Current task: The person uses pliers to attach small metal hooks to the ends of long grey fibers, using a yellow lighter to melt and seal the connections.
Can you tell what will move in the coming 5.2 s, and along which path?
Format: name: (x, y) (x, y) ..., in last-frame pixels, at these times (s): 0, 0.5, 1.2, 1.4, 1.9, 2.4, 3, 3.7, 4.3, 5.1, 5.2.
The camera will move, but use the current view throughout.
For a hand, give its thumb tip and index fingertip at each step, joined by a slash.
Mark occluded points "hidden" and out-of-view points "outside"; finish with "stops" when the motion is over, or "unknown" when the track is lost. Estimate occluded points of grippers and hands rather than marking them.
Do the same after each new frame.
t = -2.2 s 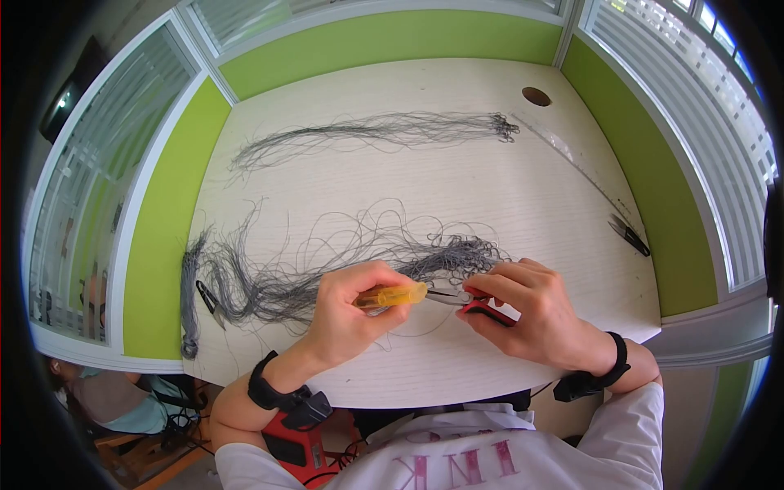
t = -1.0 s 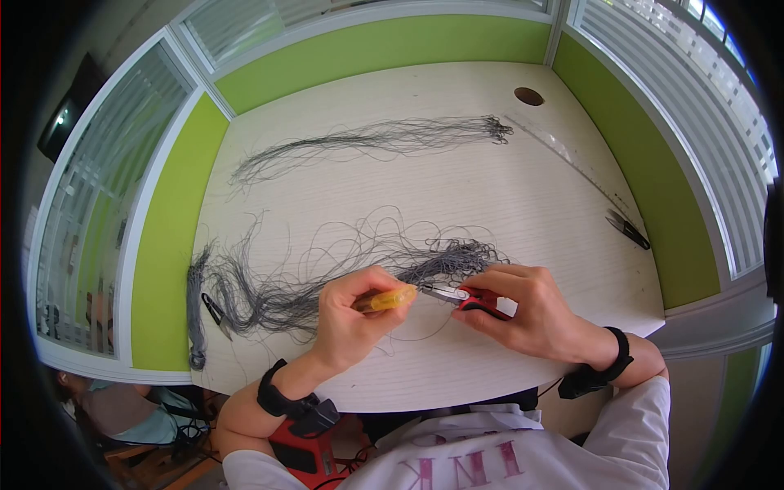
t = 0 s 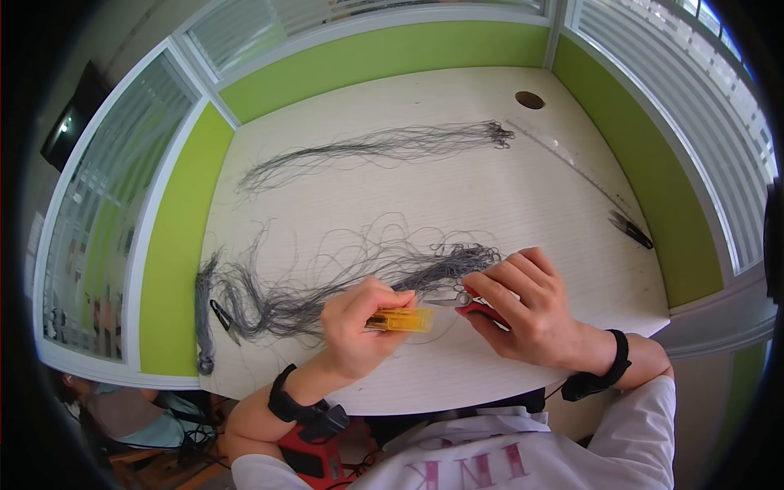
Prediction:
yellow lighter: (401, 320) (403, 323) (406, 298) (405, 312) (348, 268) (328, 247) (336, 237) (379, 283) (374, 297) (343, 247) (352, 249)
red and black pliers: (473, 305) (471, 303) (478, 294) (479, 247) (441, 239) (441, 239) (426, 258) (431, 239) (441, 205) (420, 264) (419, 268)
grey fiber with metal hook: (420, 299) (422, 292) (429, 284) (422, 243) (386, 241) (389, 237) (372, 254) (378, 240) (390, 286) (366, 256) (368, 262)
left hand: (414, 302)/(405, 301) (420, 305)/(409, 304) (416, 298)/(407, 284) (420, 319)/(409, 301) (360, 276)/(348, 261) (346, 253)/(343, 255) (344, 243)/(353, 245) (403, 289)/(380, 280) (400, 309)/(380, 289) (339, 238)/(367, 252) (350, 241)/(376, 253)
right hand: (472, 309)/(473, 286) (466, 309)/(471, 283) (466, 306)/(480, 273) (467, 266)/(479, 233) (429, 255)/(436, 229) (431, 255)/(442, 232) (417, 271)/(429, 248) (421, 258)/(434, 233) (423, 218)/(435, 198) (410, 280)/(421, 254) (410, 282)/(422, 260)

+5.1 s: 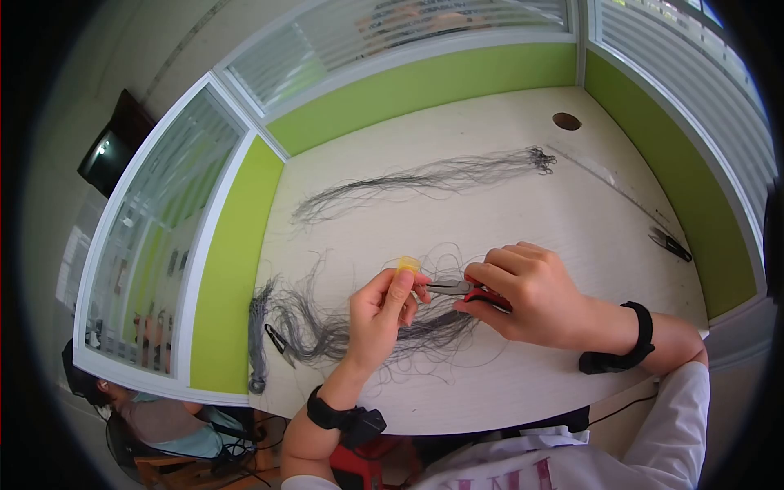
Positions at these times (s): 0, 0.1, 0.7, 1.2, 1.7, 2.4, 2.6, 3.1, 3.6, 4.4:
yellow lighter: (403, 277) (411, 279) (414, 281) (409, 279) (413, 280) (402, 279) (422, 288) (441, 291) (403, 270) (277, 202)
red and black pliers: (475, 292) (475, 296) (475, 293) (476, 293) (474, 294) (478, 265) (470, 264) (473, 272) (547, 162) (537, 149)
grey fiber with metal hook: (425, 285) (427, 291) (431, 288) (430, 286) (429, 289) (431, 270) (447, 283) (457, 291) (545, 176) (537, 166)
left hand: (400, 269)/(425, 281) (410, 272)/(433, 282) (413, 275)/(434, 284) (409, 273)/(432, 283) (411, 272)/(435, 285) (402, 266)/(427, 273) (418, 276)/(443, 275) (446, 295)/(456, 278) (410, 274)/(417, 266) (284, 198)/(283, 201)
right hand: (467, 307)/(477, 282) (466, 308)/(477, 288) (469, 304)/(483, 288) (467, 307)/(482, 289) (466, 308)/(479, 289) (465, 288)/(481, 269) (454, 296)/(463, 270) (465, 290)/(467, 262) (550, 176)/(548, 164) (545, 159)/(538, 148)

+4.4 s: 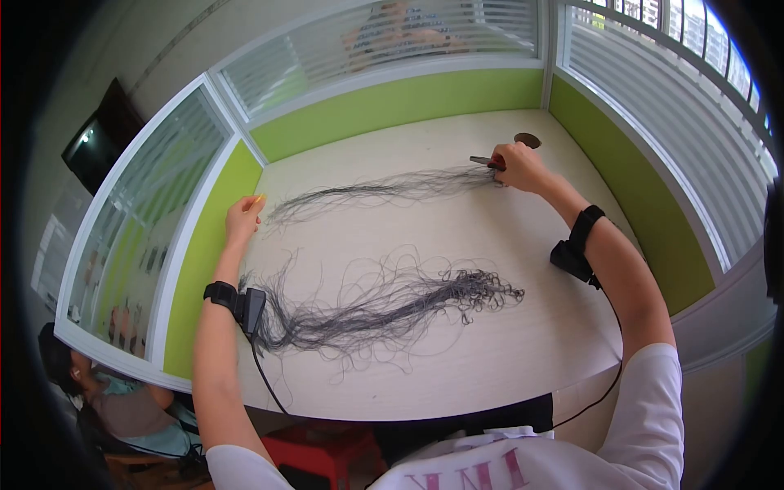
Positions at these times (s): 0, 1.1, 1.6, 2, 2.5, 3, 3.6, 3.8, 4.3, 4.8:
yellow lighter: (256, 202) (406, 335) (378, 305) (376, 297) (364, 294) (393, 303) (367, 294) (368, 295) (362, 298) (365, 301)
red and black pliers: (495, 164) (503, 319) (471, 309) (465, 306) (454, 310) (460, 299) (450, 290) (450, 304) (441, 311) (440, 312)
grey fiber with metal hook: hidden hidden hidden hidden (413, 316) (416, 300) (397, 293) (397, 299) stops
left hand: (263, 199)/(261, 202) (417, 347)/(408, 332) (393, 312)/(384, 306) (390, 303)/(382, 299) (388, 293)/(381, 286) (413, 312)/(414, 307) (388, 297)/(389, 297) stops
right hand: (502, 173)/(496, 164) (512, 326)/(500, 311) (477, 312)/(478, 305) (470, 310)/(471, 303) (463, 315)/(448, 299) (469, 306)/(455, 284) (456, 301)/(443, 281) (456, 309)/(442, 287) (439, 324)/(434, 301) (439, 324)/(436, 302)

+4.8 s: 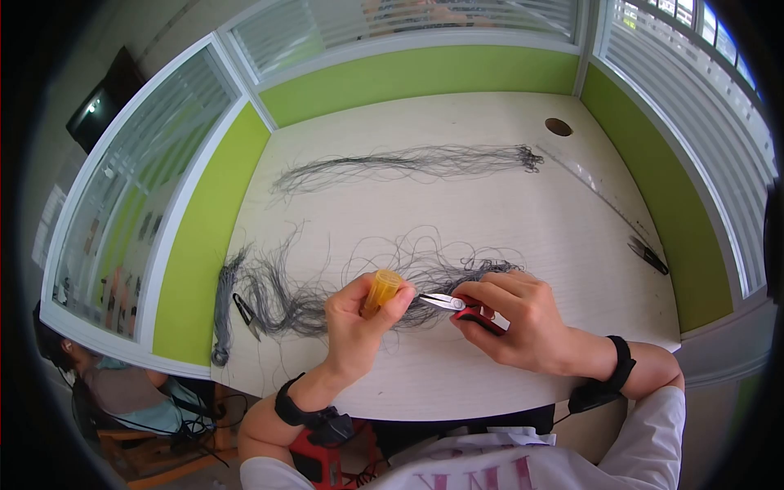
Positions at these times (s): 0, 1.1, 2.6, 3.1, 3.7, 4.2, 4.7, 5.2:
yellow lighter: (381, 292) (388, 312) (397, 324) (433, 319) (418, 308) (428, 303) (364, 270) (415, 310)
red and black pliers: (467, 310) (471, 309) (472, 314) (477, 294) (477, 254) (473, 271) (494, 262) (479, 248)
grey fiber with metal hook: (416, 295) (420, 297) (423, 297) (431, 281) (427, 248) (416, 265) (447, 251) (431, 241)
left hand: (407, 292)/(406, 288) (411, 303)/(407, 301) (421, 312)/(411, 298) (448, 327)/(438, 312) (424, 325)/(420, 298) (433, 327)/(429, 297) (371, 289)/(363, 256) (435, 332)/(428, 297)
right hand: (463, 323)/(463, 297) (468, 322)/(467, 294) (469, 326)/(468, 298) (474, 303)/(480, 274) (478, 267)/(483, 243) (470, 284)/(473, 255) (488, 276)/(494, 253) (473, 261)/(479, 241)

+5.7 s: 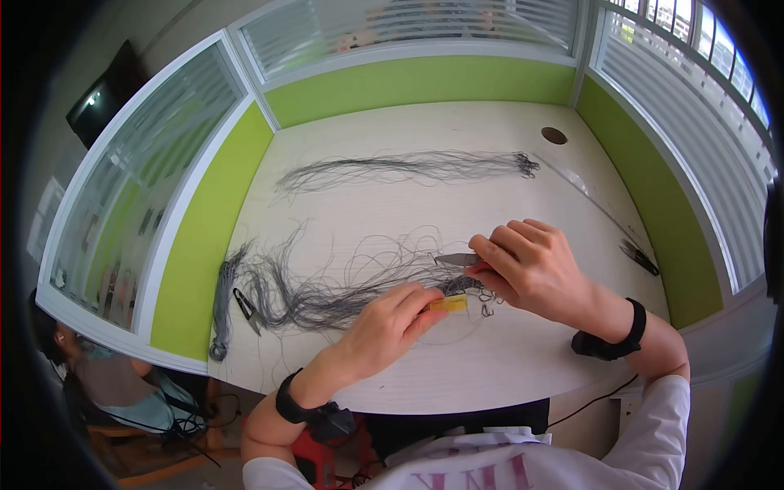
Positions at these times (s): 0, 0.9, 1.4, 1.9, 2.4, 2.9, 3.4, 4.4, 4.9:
yellow lighter: (442, 305) (469, 375) (403, 282) (391, 270) (396, 270) (399, 267) (390, 278) (259, 171) (272, 158)
red and black pliers: (479, 262) (497, 235) (477, 270) (465, 301) (463, 298) (463, 299) (528, 196) (546, 167) (536, 177)
grey fiber with metal hook: (435, 260) (484, 394) (431, 293) (420, 281) (423, 280) (423, 283) (498, 180) (529, 167) hidden
left hand: (443, 318)/(437, 294) (475, 386)/(457, 359) (394, 290)/(423, 296) (378, 258)/(413, 277) (385, 262)/(419, 276) (390, 264)/(416, 280) (412, 284)/(403, 280) (270, 168)/(260, 172) (289, 154)/(292, 153)
right hand: (477, 275)/(481, 252) (483, 241)/(501, 244) (464, 296)/(462, 279) (457, 315)/(458, 290) (454, 314)/(457, 292) (456, 313)/(459, 291) (524, 205)/(533, 190) (544, 174)/(542, 175) (540, 186)/(542, 183)

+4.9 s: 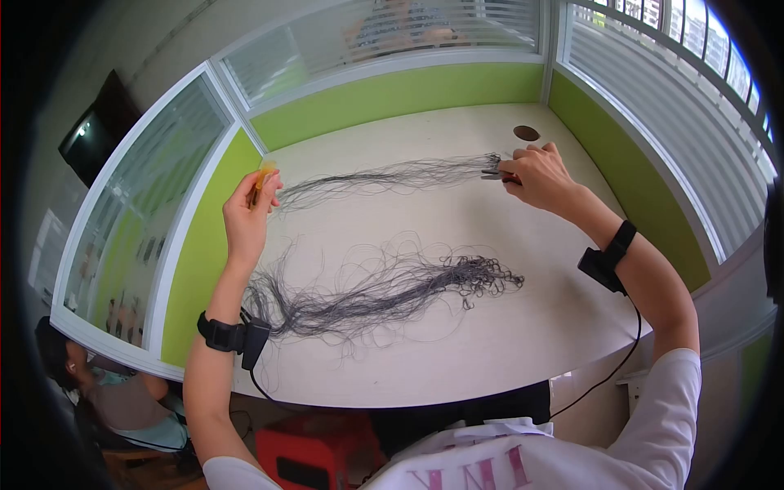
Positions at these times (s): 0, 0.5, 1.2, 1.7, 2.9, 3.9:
yellow lighter: (260, 183) (392, 263) (386, 275) (390, 282) (395, 284) (431, 259)
red and black pliers: (506, 175) (477, 239) (478, 249) (498, 246) (499, 248) (489, 254)
left hand: (275, 178)/(277, 177) (410, 271)/(405, 266) (407, 279)/(400, 279) (410, 286)/(403, 286) (415, 290)/(410, 290) (449, 263)/(444, 255)
right hand: (510, 183)/(512, 180) (476, 252)/(477, 233) (478, 257)/(482, 243) (496, 258)/(498, 243) (497, 261)/(500, 255) (489, 265)/(488, 261)

